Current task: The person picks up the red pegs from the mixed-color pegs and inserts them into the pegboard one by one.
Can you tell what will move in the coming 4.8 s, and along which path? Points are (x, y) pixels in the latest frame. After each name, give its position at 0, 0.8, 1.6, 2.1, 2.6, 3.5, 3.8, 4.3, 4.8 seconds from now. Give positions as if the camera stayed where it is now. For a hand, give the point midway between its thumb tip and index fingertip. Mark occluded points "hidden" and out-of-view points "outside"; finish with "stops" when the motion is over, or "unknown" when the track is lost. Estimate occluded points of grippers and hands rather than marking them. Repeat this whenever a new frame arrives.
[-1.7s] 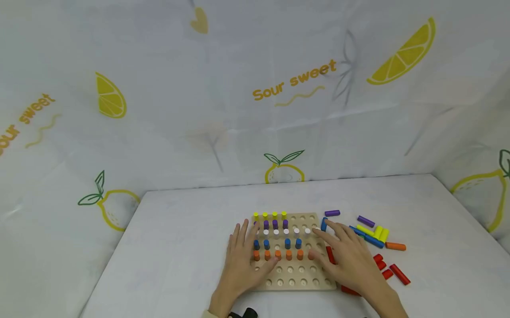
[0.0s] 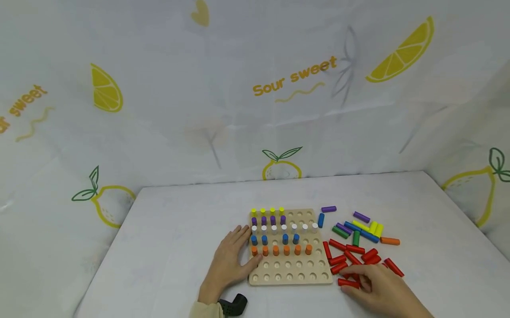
red wooden peg: (348, 283) (347, 283) (336, 277) (321, 271) (296, 266) (267, 258) (262, 259) (257, 257) (255, 258)
right hand: (346, 285) (343, 287) (341, 284) (323, 278) (299, 272) (270, 262) (264, 262) (261, 260) (259, 261)

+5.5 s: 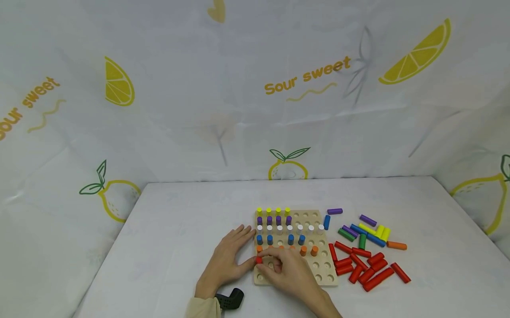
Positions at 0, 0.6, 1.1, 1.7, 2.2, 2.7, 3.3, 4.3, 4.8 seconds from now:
right hand: (262, 264) (263, 265) (264, 264) (286, 251) (327, 234) (339, 240) (343, 246) stops

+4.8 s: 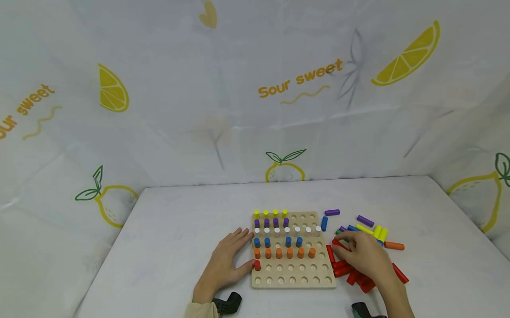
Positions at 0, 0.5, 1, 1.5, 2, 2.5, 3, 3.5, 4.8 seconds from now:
red wooden peg: (339, 245) (334, 238) (328, 235) (312, 238) (296, 238) (281, 246) (269, 256) (268, 260) (269, 262)
right hand: (341, 247) (339, 242) (333, 240) (316, 241) (299, 243) (283, 252) (272, 259) (270, 263) (271, 266)

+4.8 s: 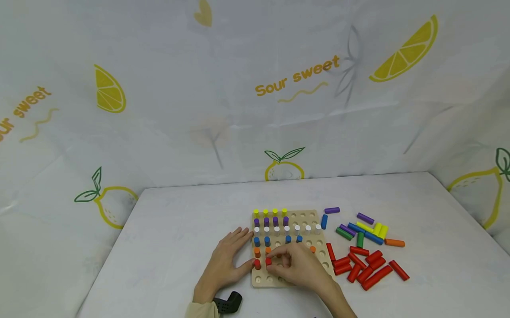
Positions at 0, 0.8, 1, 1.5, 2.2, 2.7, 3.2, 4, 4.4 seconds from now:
right hand: (271, 265) (272, 265) (272, 264) (280, 257) (311, 243) (329, 243) (334, 247) (338, 250) (339, 250)

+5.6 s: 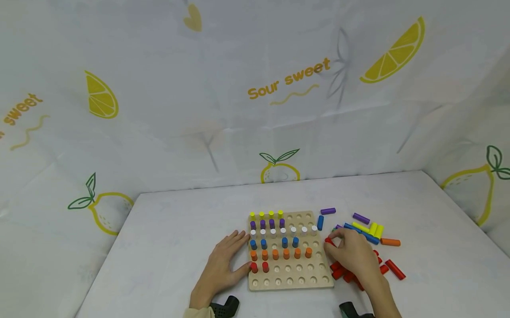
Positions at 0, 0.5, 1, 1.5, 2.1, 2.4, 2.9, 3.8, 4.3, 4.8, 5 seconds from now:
red wooden peg: (328, 240) (325, 236) (321, 232) (305, 236) (279, 253) (276, 258) (275, 263) stops
right hand: (334, 245) (332, 240) (327, 235) (311, 241) (282, 258) (280, 263) (279, 268) (280, 269) (281, 270) (288, 264) (295, 261)

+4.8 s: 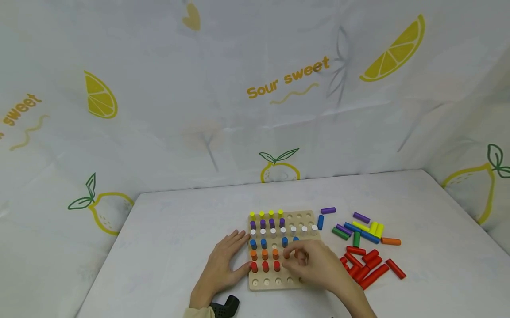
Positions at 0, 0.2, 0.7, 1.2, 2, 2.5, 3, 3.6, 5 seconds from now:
red wooden peg: (343, 261) (343, 261) (343, 261) (343, 261) (337, 260) (336, 260) (336, 257) (331, 251) (316, 252)
right hand: (288, 264) (295, 260) (322, 257) (336, 265) (337, 265) (336, 266) (336, 264) (336, 259) (319, 257)

